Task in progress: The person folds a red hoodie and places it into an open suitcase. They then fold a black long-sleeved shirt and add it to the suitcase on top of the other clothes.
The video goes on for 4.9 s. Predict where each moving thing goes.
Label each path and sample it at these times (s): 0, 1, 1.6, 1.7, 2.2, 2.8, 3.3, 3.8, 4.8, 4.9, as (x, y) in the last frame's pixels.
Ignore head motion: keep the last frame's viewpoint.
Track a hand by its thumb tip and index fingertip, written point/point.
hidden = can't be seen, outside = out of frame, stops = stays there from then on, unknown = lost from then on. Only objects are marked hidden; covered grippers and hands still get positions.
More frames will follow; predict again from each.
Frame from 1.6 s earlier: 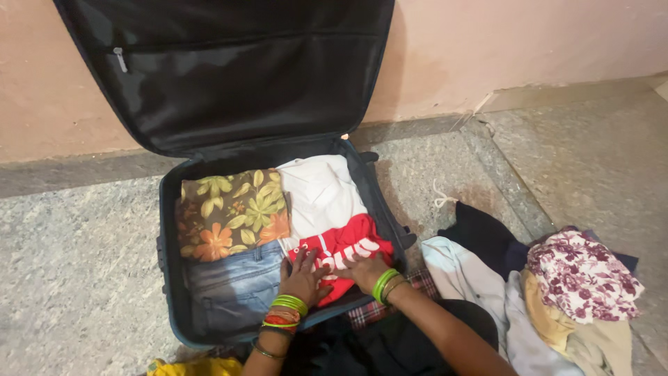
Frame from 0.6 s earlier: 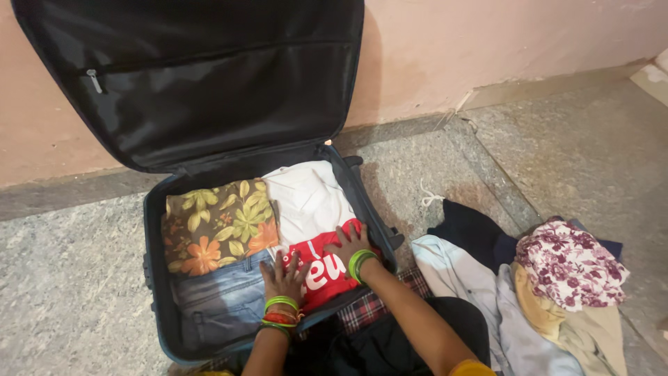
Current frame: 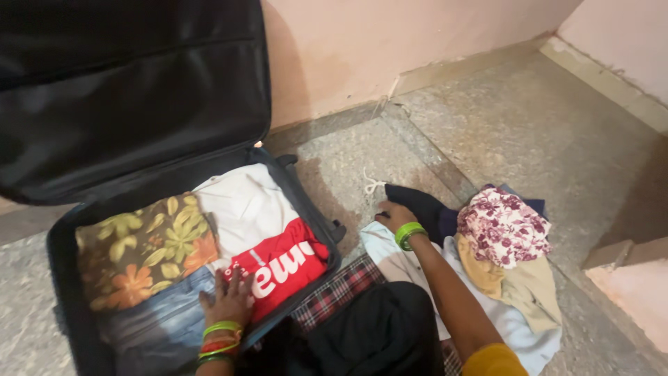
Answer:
black garment with white drawstring: (417, 206) (414, 207) (510, 186) (528, 180) (483, 204) (232, 336) (287, 260) (272, 279) (235, 298) (231, 302)
left hand: (253, 300)/(250, 274) (249, 299)/(245, 278) (209, 310)/(202, 296) (208, 311)/(201, 296) (211, 311)/(206, 300) (214, 309)/(200, 286) (179, 309)/(178, 294) (159, 312)/(154, 321) outside/(27, 374) outside
right hand: (375, 217)/(377, 204) (407, 211)/(405, 185) (646, 95)/(626, 68) (638, 72)/(626, 60) unknown

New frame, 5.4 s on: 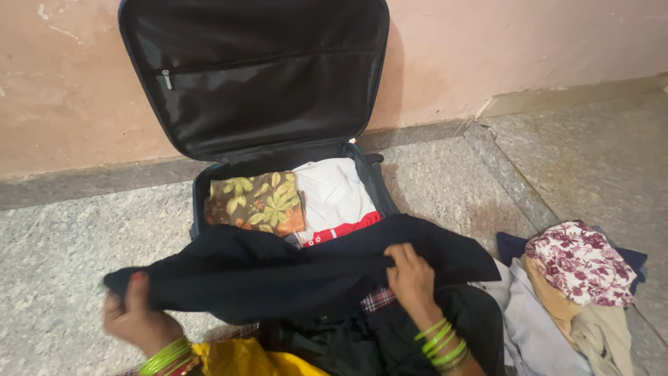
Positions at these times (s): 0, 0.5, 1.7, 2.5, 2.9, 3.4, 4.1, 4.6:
black garment with white drawstring: (313, 274) (319, 273) (296, 236) (291, 237) (275, 278) (302, 242) (282, 236) (297, 266)
left hand: (137, 275)/(128, 275) (193, 266)/(186, 256) (216, 304)/(201, 293) (73, 316)/(97, 288) (61, 286)/(68, 265) (227, 258)/(186, 249) (233, 266)/(233, 250) (227, 269)/(224, 251)
right hand: (393, 268)/(389, 254) (392, 271)/(420, 232) (441, 237)/(432, 231) (481, 200)/(480, 190) (488, 252)/(481, 246) (386, 207)/(391, 170) (382, 205)/(374, 199) (381, 230)/(383, 206)

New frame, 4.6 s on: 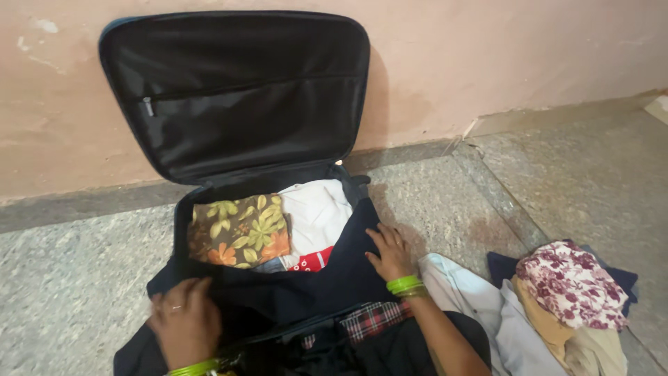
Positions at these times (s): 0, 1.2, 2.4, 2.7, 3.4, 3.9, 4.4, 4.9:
black garment with white drawstring: (282, 296) (266, 286) (252, 301) (251, 299) (273, 304) (283, 307) (260, 316) (262, 314)
left hand: (209, 302)/(205, 283) (302, 299)/(301, 298) (324, 304)/(324, 296) (322, 309)/(325, 302) (364, 321)/(369, 312) (349, 362)/(351, 356) (340, 335)/(344, 325) (342, 338)/(338, 326)
right hand: (368, 255)/(371, 230) (370, 205)/(371, 208) (338, 276)/(336, 265) (338, 277)/(335, 260) (382, 256)/(380, 247) (379, 294)/(375, 282) (353, 315)/(344, 308) (350, 343)/(352, 307)

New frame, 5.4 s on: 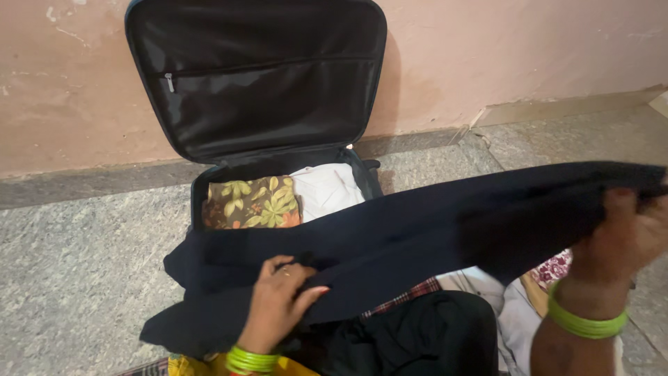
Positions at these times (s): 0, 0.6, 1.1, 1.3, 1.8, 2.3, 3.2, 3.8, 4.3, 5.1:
black garment with white drawstring: (360, 254) (353, 294) (356, 310) (365, 277) (322, 277) (270, 296) (323, 289) (334, 280) (341, 282) (351, 233)
left hand: (324, 291)/(311, 276) (328, 288)/(318, 283) (343, 287)/(330, 279) (303, 274)/(287, 268) (327, 270)/(317, 268) (336, 286)/(328, 279) (283, 324)/(267, 308) (254, 284)/(246, 272) (273, 287)/(251, 292) (54, 261)/(54, 256)
right hand: (599, 185)/(627, 174) outside/(654, 320) (637, 286)/(637, 285) (644, 221)/(649, 212) (449, 215)/(453, 214) (346, 309)/(349, 296) (414, 230)/(421, 230) (415, 230)/(420, 228) (414, 231)/(420, 230) (623, 171)/(625, 172)

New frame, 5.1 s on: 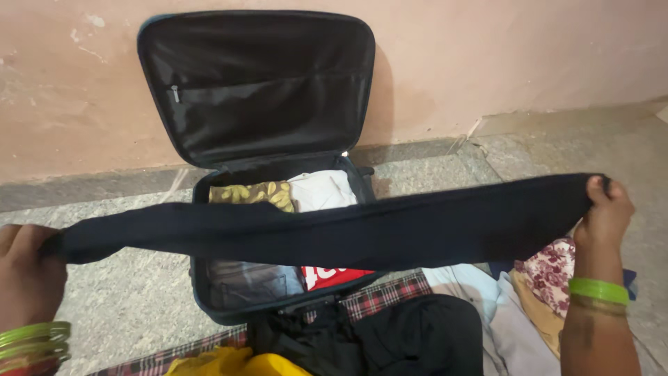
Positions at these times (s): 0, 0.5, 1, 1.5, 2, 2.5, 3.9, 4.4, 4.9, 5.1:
black garment with white drawstring: (324, 236) (261, 171) (298, 243) (297, 242) (300, 254) (276, 255) (264, 254) (248, 261) stops
left hand: (56, 255)/(57, 250) (51, 230)/(52, 226) (237, 266)/(226, 248) (257, 273)/(271, 250) (290, 293)/(288, 274) (297, 285)/(289, 266) (348, 284)/(327, 248) (291, 266)/(302, 268) (293, 271)/(282, 274) (283, 266)/(255, 252)
right hand: (588, 181)/(590, 182) (531, 177)/(530, 181) (455, 242)/(460, 242) (469, 224)/(474, 218) (485, 227)/(505, 213) (356, 257)/(352, 244) (358, 233)/(363, 223) (331, 247)/(333, 245) (318, 257)/(320, 257) (314, 260)/(315, 257)

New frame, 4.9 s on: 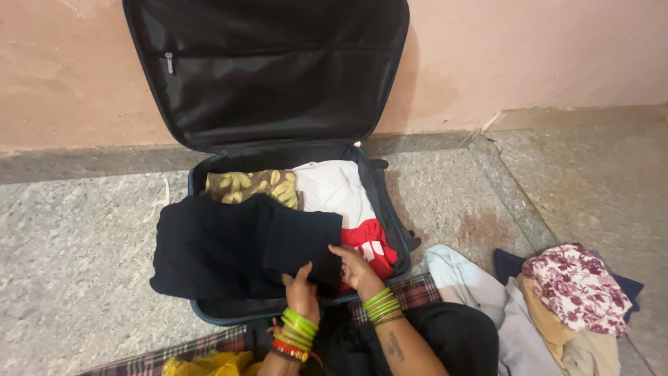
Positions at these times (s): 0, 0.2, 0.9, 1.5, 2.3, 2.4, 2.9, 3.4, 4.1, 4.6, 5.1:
black garment with white drawstring: (250, 248) (252, 247) (278, 247) (281, 252) (258, 244) (259, 245) (282, 246) (283, 246) (265, 232) (320, 242) (311, 258)
left hand: (307, 264)/(292, 263) (299, 260)/(266, 242) (346, 276)/(333, 244) (313, 255)/(317, 246) (256, 255)/(238, 256) (260, 253)/(253, 252) (289, 253)/(292, 254) (293, 259)/(277, 242) (251, 245)/(266, 228) (287, 248)/(311, 237) (271, 283)/(276, 255)
right hand: (330, 246)/(331, 246) (327, 250)/(326, 246) (372, 247)/(367, 235) (347, 247)/(349, 233) (308, 253)/(317, 258) (307, 251)/(314, 257) (322, 257)/(322, 241) (322, 266)/(327, 237) (281, 262)/(290, 234) (355, 251)/(343, 244) (347, 269)/(343, 241)

